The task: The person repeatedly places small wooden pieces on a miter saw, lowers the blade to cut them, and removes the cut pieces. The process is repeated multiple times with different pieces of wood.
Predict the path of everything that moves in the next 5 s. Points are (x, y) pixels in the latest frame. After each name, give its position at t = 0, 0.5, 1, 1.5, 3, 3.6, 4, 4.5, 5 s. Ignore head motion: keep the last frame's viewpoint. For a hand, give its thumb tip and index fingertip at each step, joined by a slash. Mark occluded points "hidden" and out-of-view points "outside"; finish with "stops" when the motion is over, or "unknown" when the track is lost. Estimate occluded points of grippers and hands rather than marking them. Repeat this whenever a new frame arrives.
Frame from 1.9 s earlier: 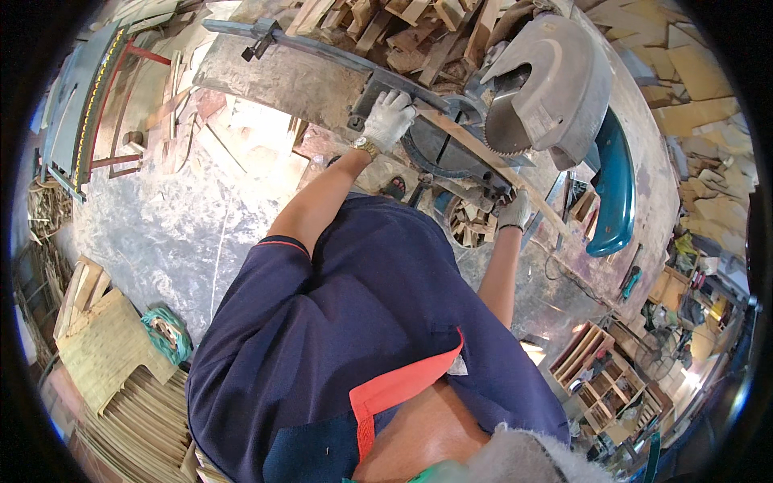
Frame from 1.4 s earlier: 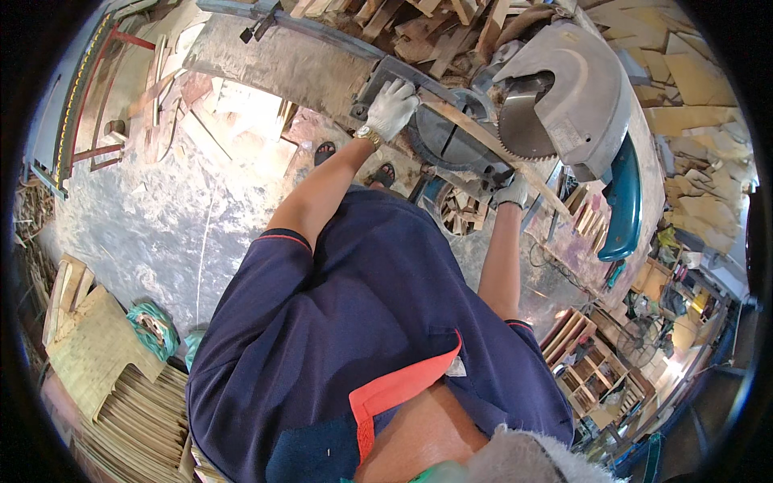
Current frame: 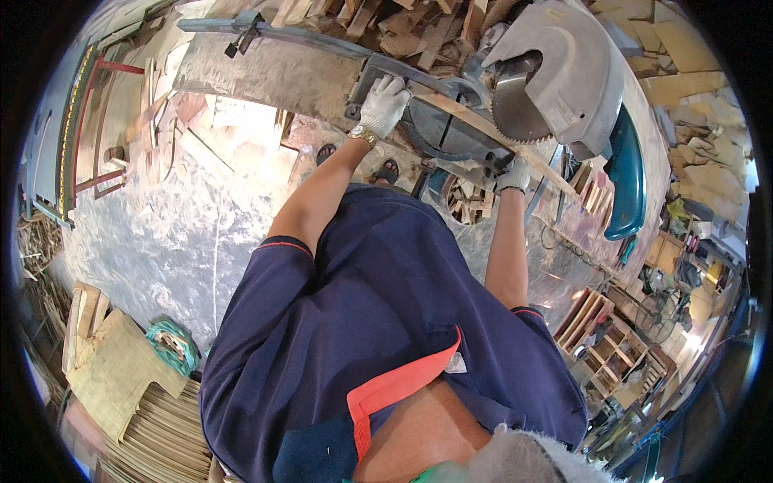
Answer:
left hand: (404, 102)/(405, 96) (412, 99)/(417, 89) (429, 114)/(428, 93) (423, 116)/(423, 100) (427, 107)/(428, 101) (425, 108)/(426, 103) (422, 107)/(424, 101) (413, 100)/(419, 92) (420, 98)/(421, 91)
right hand: (523, 151)/(514, 149) (521, 152)/(513, 150) (521, 151)/(513, 149) (519, 152)/(512, 150) (519, 150)/(509, 148) (519, 150)/(509, 149) (518, 151)/(512, 149) (515, 150)/(512, 149) (654, 168)/(650, 150)

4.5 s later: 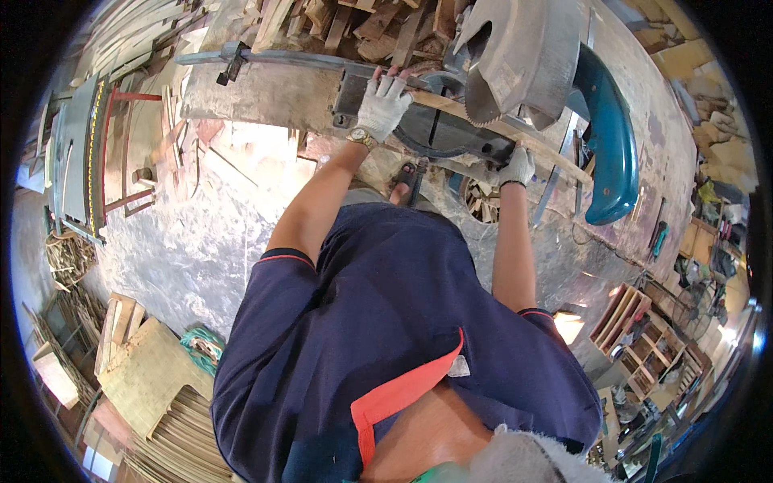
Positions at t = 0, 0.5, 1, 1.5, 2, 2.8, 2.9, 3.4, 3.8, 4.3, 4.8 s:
miter saw head with grey guard and teal handle: (543, 66) (543, 66) (514, 113) (497, 123) (502, 117) (508, 116) (506, 117) (493, 122) (491, 125) stops
long curved wooden strip: (501, 128) (508, 126) (462, 97) (450, 92) (454, 93) (456, 94) (456, 93) stops
left hand: (404, 101)/(409, 92) (409, 98)/(410, 91) (418, 94)/(416, 87) stops
right hand: (522, 140)/(519, 140) (655, 131)/(649, 112) (518, 176)/(528, 167) (484, 188)/(501, 184) (498, 184)/(514, 181) (509, 180)/(521, 182) (506, 181)/(521, 181) (489, 187)/(504, 186) (486, 187)/(503, 184) (481, 188)/(501, 182) (478, 188)/(497, 184)

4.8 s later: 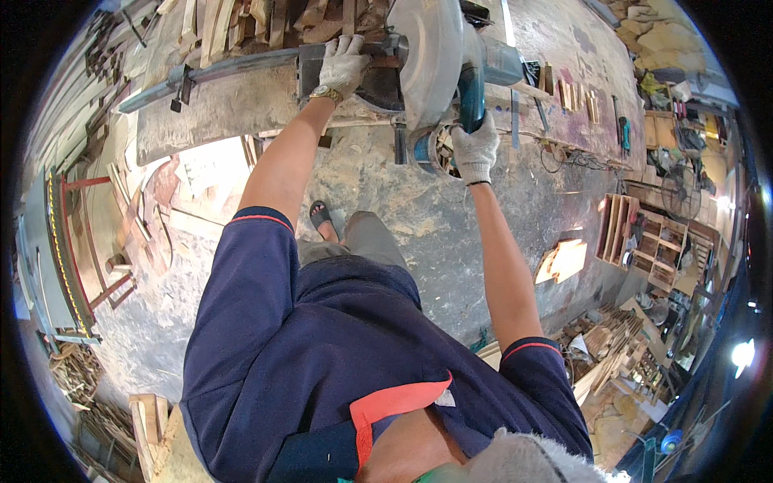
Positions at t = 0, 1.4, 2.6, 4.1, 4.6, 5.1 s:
miter saw head with grey guard and teal handle: (444, 66) outside stops
long curved wooden strip: (393, 62) (474, 76) (422, 77) (411, 66) (410, 66) (418, 68)
left hand: (364, 66)/(366, 57) (411, 139)/(412, 132) (359, 104)/(350, 97) (349, 72)/(342, 74) (345, 72)/(337, 51) (365, 79)/(356, 75)
right hand: (458, 126)/(472, 119) (442, 129)/(434, 132) (472, 85)/(469, 87) (478, 77)/(474, 78) stops

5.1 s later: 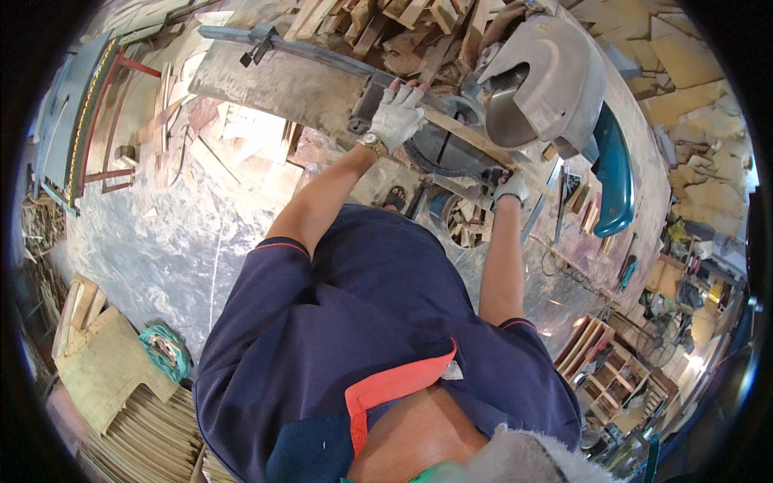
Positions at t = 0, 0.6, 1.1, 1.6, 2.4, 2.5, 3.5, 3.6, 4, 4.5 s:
miter saw head with grey guard and teal handle: (560, 99) (560, 99) (556, 139) (503, 158) (490, 149) (492, 146) (563, 105) stops
long curved wooden strip: (471, 136) (479, 140) (479, 141) (451, 121) (444, 123) (444, 123) (528, 175) (528, 175) (528, 175) (508, 156)
short wooden block: hidden hidden hidden hidden hidden hidden (466, 186) (514, 190) (552, 150) hidden
left hand: (420, 124)/(414, 117) (414, 117)/(409, 109) (424, 110)/(422, 103) (429, 111)/(425, 101) (419, 117)/(422, 110) (419, 117)/(420, 110) (425, 200)/(428, 185) (433, 201)/(439, 180) (424, 206)/(430, 186) (416, 194)/(420, 176)
right hand: (518, 170)/(513, 169) (583, 187)/(577, 183) (587, 158)/(593, 146) (490, 207)/(505, 208) (467, 211)/(486, 207) (468, 211)/(487, 206) (479, 183)/(471, 184) (520, 178)/(513, 176) (551, 156)/(545, 155) (526, 170)/(519, 171)

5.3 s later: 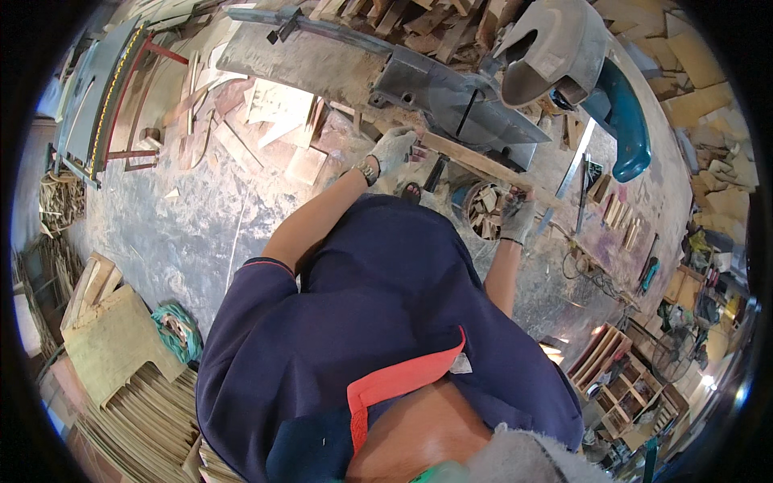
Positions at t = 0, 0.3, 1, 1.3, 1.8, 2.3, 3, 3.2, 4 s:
long curved wooden strip: (486, 165) (482, 168) (480, 173) (477, 176) (480, 170) (474, 170) (477, 114) (479, 108) (480, 106)
left hand: (419, 131)/(424, 135) (415, 136)/(414, 142) (405, 153)/(400, 154) (403, 158)/(395, 155) (407, 136)/(408, 142) (407, 147)/(402, 150) (428, 109)/(427, 101) (433, 91)/(426, 86) (434, 89)/(426, 85)
right hand: (534, 189)/(526, 183) (523, 181)/(517, 180) (511, 171)/(510, 171) (511, 166)/(508, 168) (515, 165)/(513, 170) (511, 168)/(506, 171) (520, 138)/(513, 136) (520, 130)/(514, 130) (541, 148)/(536, 147)

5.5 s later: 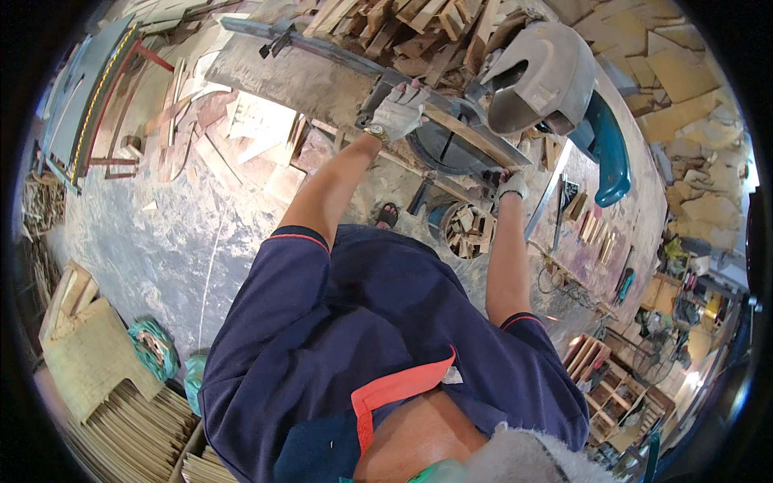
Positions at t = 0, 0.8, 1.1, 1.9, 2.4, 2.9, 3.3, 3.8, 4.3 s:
miter saw head with grey guard and teal handle: (558, 91) (558, 91) (553, 103) (502, 145) (495, 149) (533, 125) (581, 114) stops
long curved wooden strip: (469, 135) (467, 135) (470, 137) (451, 126) (449, 125) (461, 133) (487, 149) stops
short wooden block: hidden hidden hidden hidden hidden hidden (419, 148) (527, 172) (529, 177)
left hand: (425, 117)/(419, 101) (423, 116)/(416, 106) (422, 111)/(425, 99) (422, 119)/(419, 116) (418, 118)/(416, 114) (403, 127)/(406, 115) (392, 152)/(391, 146) (430, 184)/(432, 169) (437, 160)/(434, 139)
right hand: (518, 171)/(512, 168) (636, 183)/(627, 171) (597, 134)/(613, 121) (488, 210)/(510, 210) (473, 212)/(493, 210) (552, 174)/(559, 169) (549, 155)/(538, 151) (540, 182)/(536, 179) (523, 176)/(525, 178)

